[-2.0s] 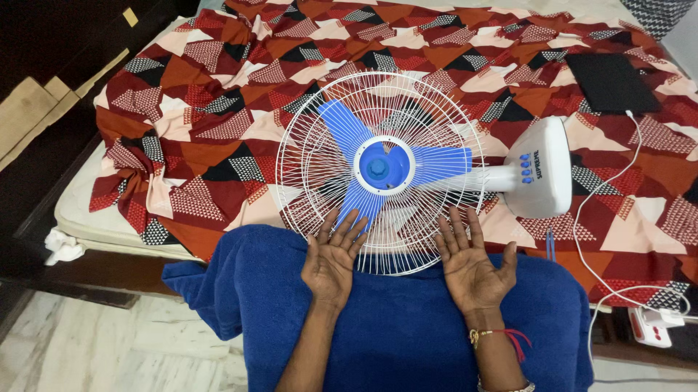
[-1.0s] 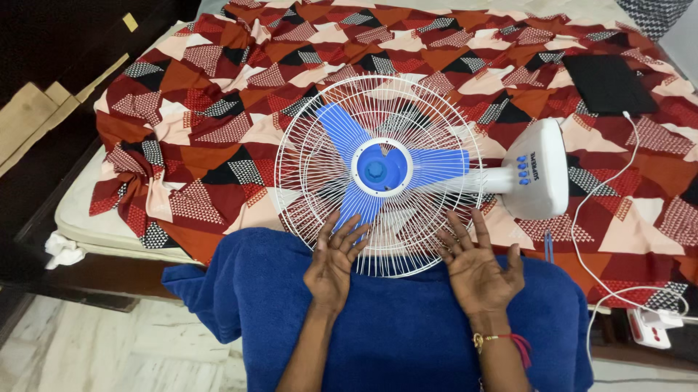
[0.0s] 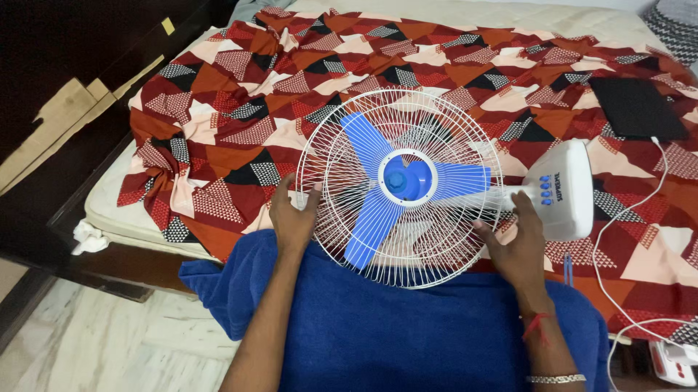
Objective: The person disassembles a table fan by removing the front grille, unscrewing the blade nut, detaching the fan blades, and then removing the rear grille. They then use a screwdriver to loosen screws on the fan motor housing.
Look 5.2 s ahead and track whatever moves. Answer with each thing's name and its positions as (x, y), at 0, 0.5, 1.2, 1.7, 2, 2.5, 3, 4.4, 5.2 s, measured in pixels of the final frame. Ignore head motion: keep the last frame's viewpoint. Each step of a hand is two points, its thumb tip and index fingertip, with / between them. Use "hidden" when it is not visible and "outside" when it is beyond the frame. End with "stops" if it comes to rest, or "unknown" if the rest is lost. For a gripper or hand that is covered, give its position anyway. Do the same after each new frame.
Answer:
white wire front grille: (402, 183) (401, 186) (400, 189) (420, 164) (407, 128) (408, 130) (389, 223) (198, 148) (222, 165)
white table fan body with rear grille: (482, 198) (482, 198) (482, 198) (482, 198) (482, 198) (482, 198) (482, 198) (467, 203) (469, 202)
left hand: (319, 187)/(296, 176) (309, 186)/(297, 187) (286, 197)/(290, 186) (291, 205)/(284, 186) (235, 205)/(268, 184) (189, 207)/(269, 179) (211, 184)/(246, 164) (160, 215)/(143, 200) (205, 214)/(181, 216)
right hand: (475, 223)/(518, 194) (495, 239)/(500, 226) (504, 241)/(512, 224) (540, 233)/(556, 201) (542, 216)/(578, 174) (676, 202)/(590, 160) (557, 184)/(531, 159) (465, 211)/(478, 200) (455, 216)/(469, 204)

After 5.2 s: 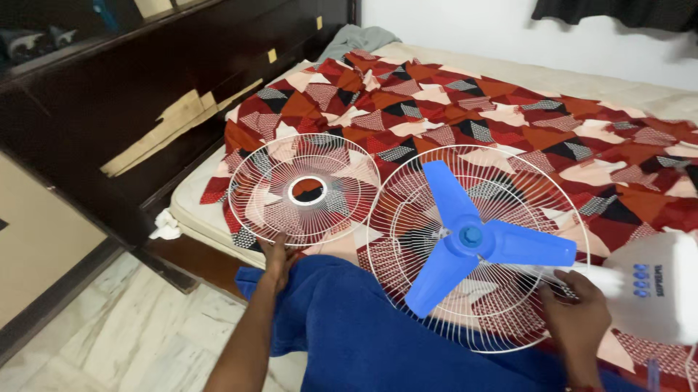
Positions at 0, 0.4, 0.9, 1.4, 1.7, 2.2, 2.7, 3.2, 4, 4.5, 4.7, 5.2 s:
round blue blade nut: (471, 235) (471, 235) (471, 235) (471, 235) (471, 235) (471, 235) (471, 235) (469, 248) (463, 252) stops
blue three-blade fan rotor: (469, 240) (469, 240) (469, 240) (469, 240) (469, 240) (469, 240) (466, 249) (464, 254) (459, 259) (460, 257) (461, 260) (459, 254)
left hand: (285, 233)/(262, 230) (286, 231)/(245, 236) (377, 222)/(344, 202) (383, 250)/(377, 236) (380, 268)/(373, 254) (384, 292)/(379, 244) (464, 251)/(447, 232) (460, 256)/(444, 228) (451, 252)/(446, 226) (456, 250)/(444, 228) (456, 248)/(450, 226) (469, 250)/(463, 233)
right hand: (543, 286)/(559, 277) (549, 290)/(566, 278) (578, 312)/(589, 306) (579, 315)/(586, 308) (565, 320)/(580, 306) (569, 343)/(602, 328) (482, 262)/(502, 227) (478, 262)/(481, 237) (459, 253)/(475, 240) (462, 250)/(474, 236) (461, 252)/(476, 234) (470, 253)/(470, 232)

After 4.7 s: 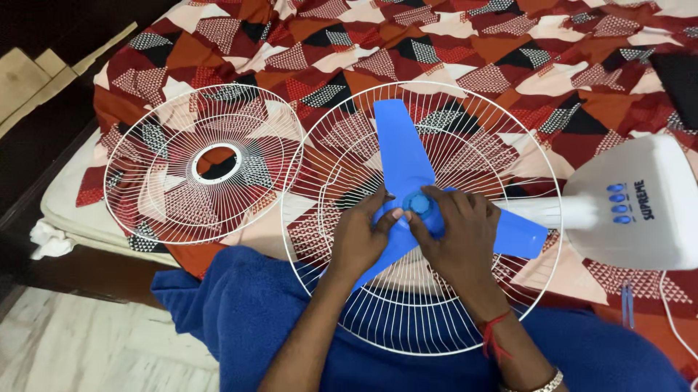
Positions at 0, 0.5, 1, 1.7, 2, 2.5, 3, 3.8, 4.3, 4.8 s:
left hand: (401, 210)/(390, 180) (417, 212)/(406, 190) (409, 206)/(405, 184) (416, 227)/(409, 194) (409, 229)/(407, 185) (421, 256)/(386, 185) (415, 242)/(378, 179) (417, 250)/(380, 175) (417, 244)/(380, 180) (411, 242)/(395, 192)
right hand: (407, 216)/(424, 188) (419, 214)/(416, 186) (414, 211)/(418, 185) (430, 218)/(428, 184) (432, 232)/(429, 196) (419, 264)/(437, 192) (419, 253)/(441, 183) (422, 243)/(449, 180) (420, 248)/(447, 184) (417, 253)/(439, 186)

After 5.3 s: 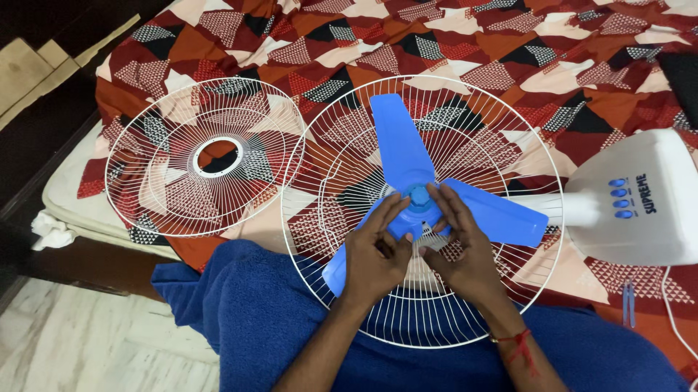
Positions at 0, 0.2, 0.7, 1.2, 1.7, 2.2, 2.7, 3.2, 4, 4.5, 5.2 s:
left hand: (410, 237)/(396, 190) (413, 249)/(393, 185) (410, 241)/(387, 184) (405, 237)/(383, 181) (402, 238)/(373, 175) (408, 247)/(377, 176) (409, 249)/(380, 177) stops
right hand: (421, 254)/(446, 187) (425, 249)/(441, 190) (424, 253)/(441, 191) (422, 258)/(444, 188) (425, 253)/(447, 185) (431, 245)/(445, 193) (428, 252)/(438, 196) (425, 249)/(437, 192) (431, 244)/(449, 187) (432, 242)/(445, 193) (426, 248)/(453, 182)

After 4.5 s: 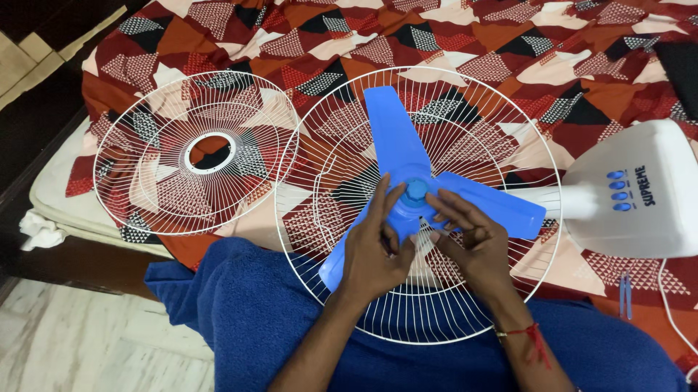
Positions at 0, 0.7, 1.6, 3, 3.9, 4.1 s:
left hand: (411, 239)/(380, 174) (408, 235)/(378, 175) (414, 259)/(385, 175) (398, 232)/(388, 184) stops
right hand: (429, 238)/(442, 188) (423, 244)/(450, 176) (426, 240)/(439, 189) (425, 242)/(440, 186) (429, 239)/(446, 185) (420, 250)/(440, 184)

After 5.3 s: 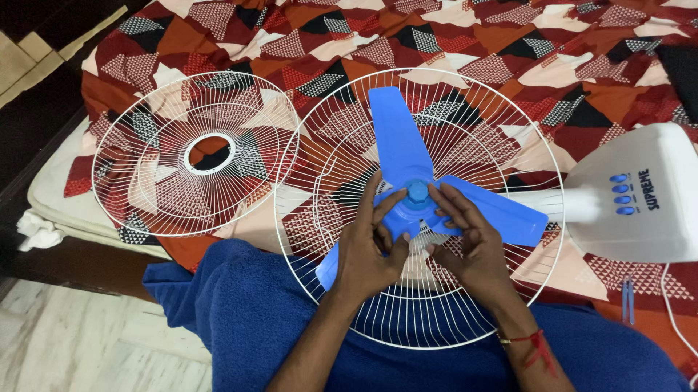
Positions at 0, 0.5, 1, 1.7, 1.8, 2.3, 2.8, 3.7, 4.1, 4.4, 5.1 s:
round blue blade nut: (418, 193) (416, 193) (417, 193) (418, 194) (419, 195) (416, 195) (421, 211) (411, 213) (355, 201) (275, 172) (192, 207)
left hand: (406, 239)/(374, 171) (403, 233)/(371, 171) (410, 243)/(371, 172) (416, 246)/(378, 175) (414, 252)/(378, 174) (416, 256)/(379, 174) (417, 252)/(381, 174) (413, 231)/(406, 193) (373, 208)/(356, 174) (296, 177)/(275, 154) (200, 210)/(189, 206)
right hand: (425, 251)/(442, 187) (421, 254)/(443, 183) (420, 254)/(447, 180) (418, 255)/(441, 183) (420, 255)/(440, 186) (423, 248)/(449, 186) (423, 230)/(437, 190) (420, 243)/(435, 206) (454, 245)/(488, 186) stops

